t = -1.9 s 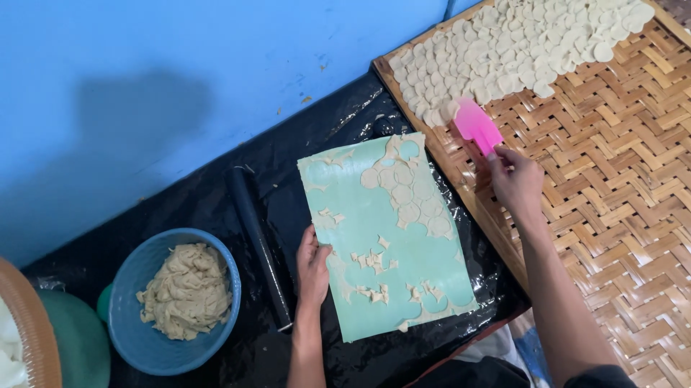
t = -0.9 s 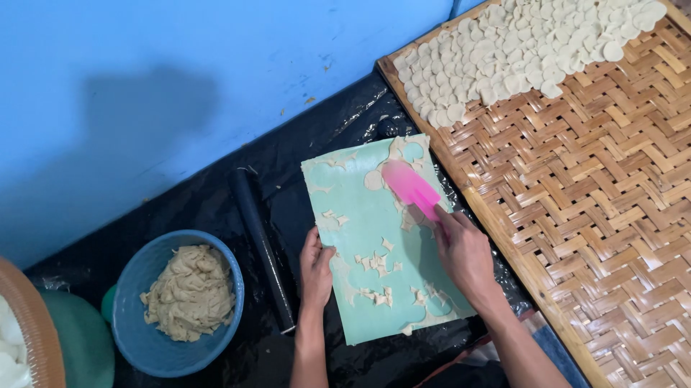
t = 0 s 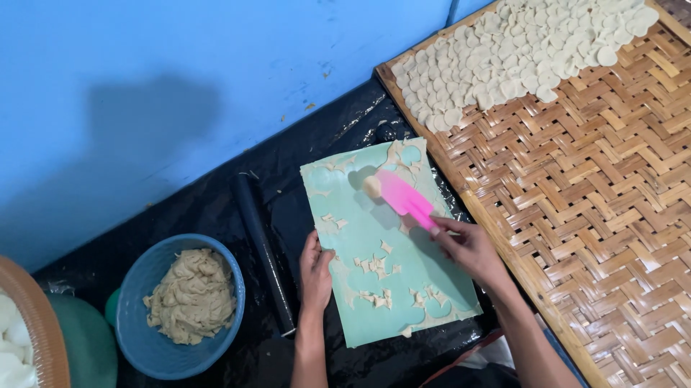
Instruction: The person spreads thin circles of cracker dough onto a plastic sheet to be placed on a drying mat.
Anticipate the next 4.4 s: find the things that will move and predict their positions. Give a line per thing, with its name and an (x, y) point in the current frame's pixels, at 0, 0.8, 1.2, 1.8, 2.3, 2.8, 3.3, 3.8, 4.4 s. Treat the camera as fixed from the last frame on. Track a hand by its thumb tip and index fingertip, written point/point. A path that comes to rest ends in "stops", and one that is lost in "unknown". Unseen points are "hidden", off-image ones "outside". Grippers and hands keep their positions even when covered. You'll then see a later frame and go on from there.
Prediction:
pink spatula: (407, 200) (489, 128) (437, 182) (451, 228) (439, 237) (411, 261) (454, 232) (444, 228) (460, 210)
thin dough circle: (373, 186) (465, 112) hidden hidden hidden hidden hidden hidden hidden
thin dough circle: (410, 218) (410, 218) (410, 218) (410, 218) (410, 218) (410, 218) (410, 218) (410, 218) (426, 194)
right hand: (434, 233)/(428, 222) (505, 162)/(509, 143) (462, 215)/(465, 198) (476, 267)/(476, 248) (471, 276)/(470, 256) (449, 293)/(438, 270) (480, 271)/(480, 253) (470, 263)/(470, 246) (482, 249)/(476, 242)

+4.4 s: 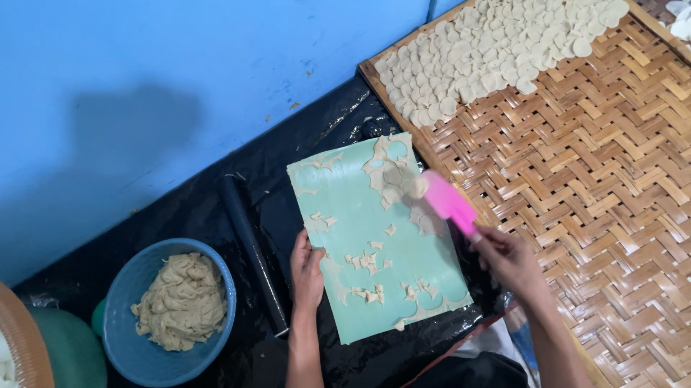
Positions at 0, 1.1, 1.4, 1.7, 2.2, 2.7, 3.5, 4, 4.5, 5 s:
pink spatula: (450, 203) (472, 141) (437, 206) (434, 204) (421, 205) (454, 184) (491, 106) (449, 192) (417, 200) (405, 193)
thin dough circle: (392, 194) (392, 194) (392, 194) (392, 194) (392, 192) (427, 164) (466, 95) hidden hidden hidden
right hand: (473, 241)/(467, 234) (485, 179)/(492, 165) (461, 241)/(464, 225) (455, 237)/(457, 220) (443, 236)/(445, 223) (475, 220)/(474, 209) (508, 148)/(511, 125) (470, 230)/(474, 213) (435, 234)/(436, 217) (423, 225)/(425, 210)

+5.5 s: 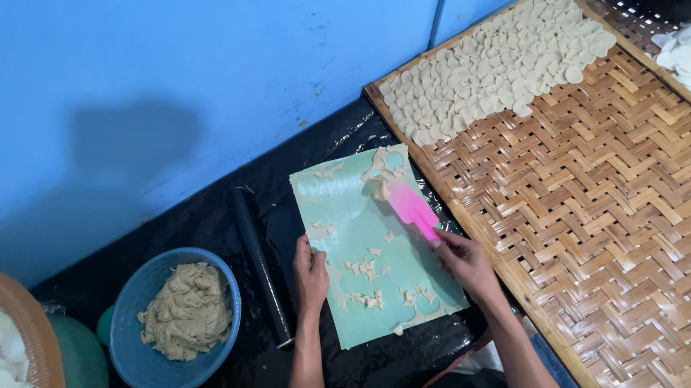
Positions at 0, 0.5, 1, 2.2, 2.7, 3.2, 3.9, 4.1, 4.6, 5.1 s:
pink spatula: (413, 209) (449, 162) (464, 158) (414, 201) (434, 195) (459, 162) (453, 195) (449, 213) (439, 211) (426, 210)
thin dough circle: (380, 191) (421, 141) (426, 145) hidden hidden hidden hidden hidden hidden hidden
thin dough circle: (396, 185) (396, 185) (396, 185) (388, 184) (409, 176) (434, 143) hidden hidden hidden hidden
right hand: (436, 244)/(433, 232) (462, 191)/(465, 183) (475, 197)/(480, 179) (435, 235)/(436, 221) (452, 232)/(452, 221) (472, 188)/(477, 181) (470, 231)/(475, 214) (469, 248)/(471, 232) (460, 244)/(460, 230) (448, 243)/(449, 230)

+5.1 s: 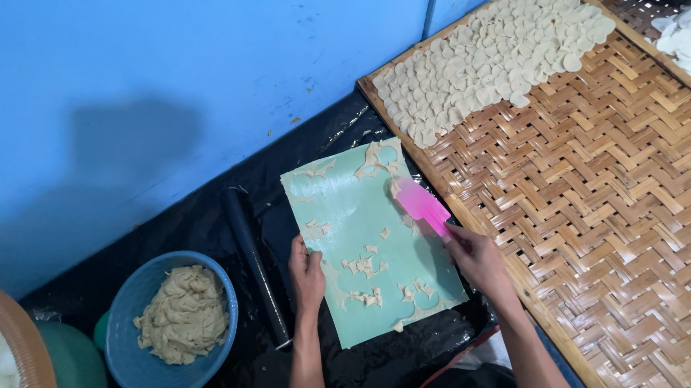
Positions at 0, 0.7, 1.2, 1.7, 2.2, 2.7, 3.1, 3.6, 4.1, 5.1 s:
pink spatula: (423, 206) (466, 153) (476, 149) (455, 223) (464, 233) (458, 233) (455, 236) (451, 241) (475, 183) (453, 191)
thin dough circle: (396, 188) (445, 127) hidden hidden hidden hidden hidden hidden hidden hidden
thin dough circle: (416, 214) (416, 214) (416, 214) (416, 214) (416, 214) (416, 214) (423, 223) (417, 229) (442, 165) (450, 129)
right hand: (446, 239)/(447, 225) (478, 186)/(484, 175) (487, 188)/(492, 166) (478, 258)/(479, 239) (491, 271)/(491, 252) (485, 270)/(485, 253) (484, 272)/(484, 253) (488, 276)/(478, 262) (495, 220)/(493, 211) (476, 226)/(479, 209)

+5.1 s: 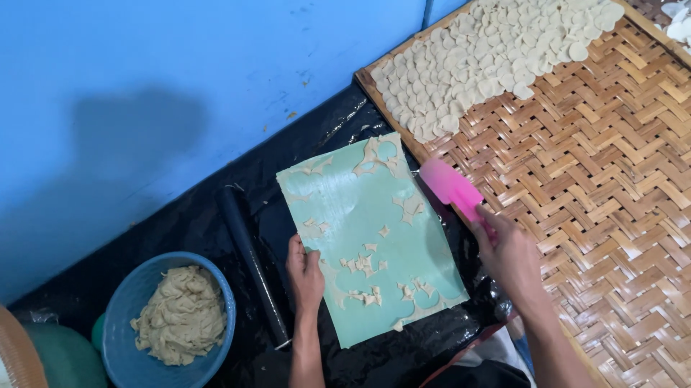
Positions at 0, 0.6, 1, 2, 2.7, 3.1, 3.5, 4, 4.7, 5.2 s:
pink spatula: (453, 189) (455, 215) (455, 220) (451, 230) (436, 237) (437, 231) (391, 263) (465, 230) (459, 199) (485, 137)
thin dough circle: (413, 205) (413, 205) (413, 205) (413, 205) (413, 205) (413, 205) (413, 205) (413, 205) (429, 181) (461, 120)
right hand: (477, 224)/(480, 206) (479, 252)/(479, 234) (485, 255)/(482, 237) (488, 267)/(481, 246) (476, 272)/(468, 253) (466, 269)/(463, 251) (440, 296)/(422, 269) (491, 274)/(489, 252) (482, 240)/(478, 227) (496, 170)/(503, 158)

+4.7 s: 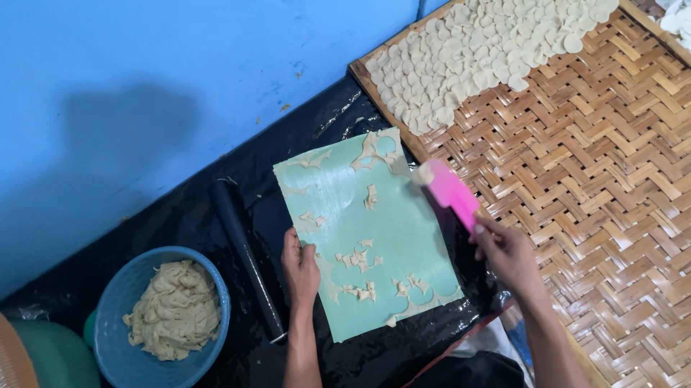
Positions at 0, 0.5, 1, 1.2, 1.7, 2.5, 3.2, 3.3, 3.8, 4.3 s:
pink spatula: (453, 193) (480, 131) (463, 151) (432, 174) (406, 178) (401, 177) (391, 160) (376, 171) (413, 173) (384, 203)
thin dough circle: (423, 175) (455, 114) hidden hidden hidden hidden hidden hidden hidden hidden
right hand: (476, 233)/(472, 220) (490, 164)/(497, 152) (480, 196)/(484, 175) (452, 211)/(454, 190) (427, 221)/(425, 199) (422, 222)/(420, 198) (412, 199)/(411, 180) (406, 208)/(401, 186) (433, 213)/(433, 194) (422, 243)/(411, 216)

